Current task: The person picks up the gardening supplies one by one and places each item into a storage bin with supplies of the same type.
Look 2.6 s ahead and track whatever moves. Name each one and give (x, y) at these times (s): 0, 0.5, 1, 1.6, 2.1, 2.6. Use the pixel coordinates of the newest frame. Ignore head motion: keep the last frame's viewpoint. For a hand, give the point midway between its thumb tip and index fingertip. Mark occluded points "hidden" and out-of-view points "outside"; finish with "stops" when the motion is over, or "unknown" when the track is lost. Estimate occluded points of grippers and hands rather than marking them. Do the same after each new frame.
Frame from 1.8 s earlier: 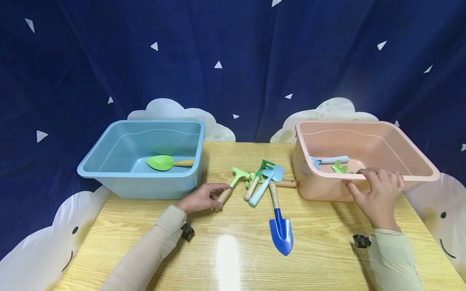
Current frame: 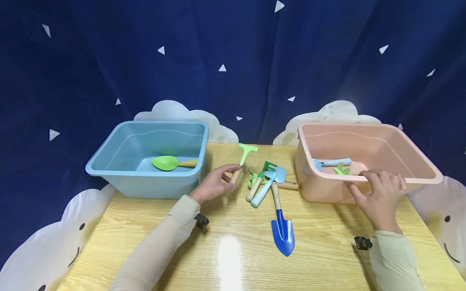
light green wide rake with wooden handle: (242, 162) (253, 154) (265, 139) (277, 127) (293, 127) (317, 125)
left hand: (240, 177) (252, 168) (262, 153) (273, 142) (287, 143) (310, 141)

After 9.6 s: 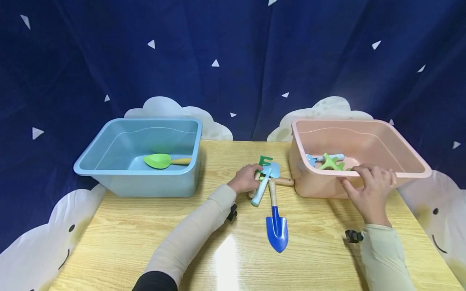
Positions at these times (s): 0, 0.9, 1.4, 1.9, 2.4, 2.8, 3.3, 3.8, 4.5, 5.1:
dark green rake with wooden handle: (258, 172) (238, 161) (238, 167) (243, 172) (234, 172) (234, 172) (235, 176) (235, 177) (235, 183) (236, 184)
left hand: (262, 175) (239, 161) (238, 169) (244, 174) (234, 174) (235, 175) (233, 184) (235, 185) (231, 192) (231, 192)

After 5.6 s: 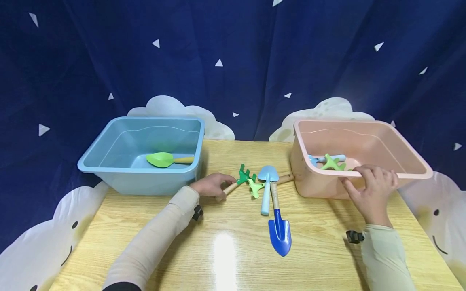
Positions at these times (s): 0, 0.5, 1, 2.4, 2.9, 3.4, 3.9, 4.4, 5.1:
dark green rake with wooden handle: (238, 183) (237, 183) (234, 178) (253, 146) (258, 141) (273, 134) (295, 130) (309, 131) (336, 123)
left hand: (233, 189) (231, 189) (231, 185) (250, 155) (257, 149) (271, 143) (290, 141) (304, 141) (329, 133)

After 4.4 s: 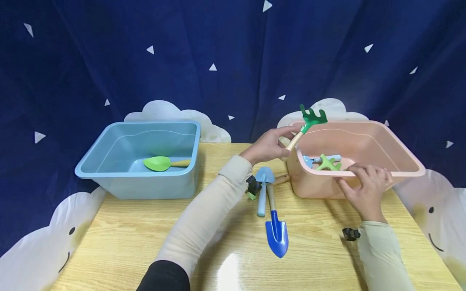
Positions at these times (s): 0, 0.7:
dark green rake with wooden handle: (302, 132) (328, 124)
left hand: (297, 142) (322, 134)

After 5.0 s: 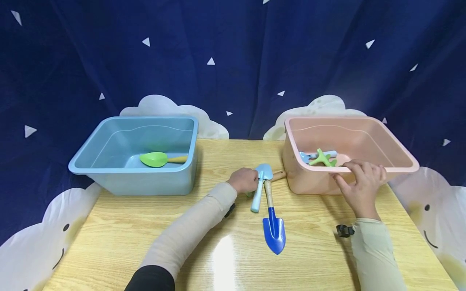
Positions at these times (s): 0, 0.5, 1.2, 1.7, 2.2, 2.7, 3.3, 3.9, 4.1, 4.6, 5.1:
light green pronged rake with wooden handle: (263, 181) (263, 180) (261, 180) (253, 176) (247, 172) (239, 169) (240, 167) (240, 174) stops
left hand: (258, 183) (260, 183) (269, 186) (249, 175) (245, 170) (245, 167) (241, 176) (235, 183) stops

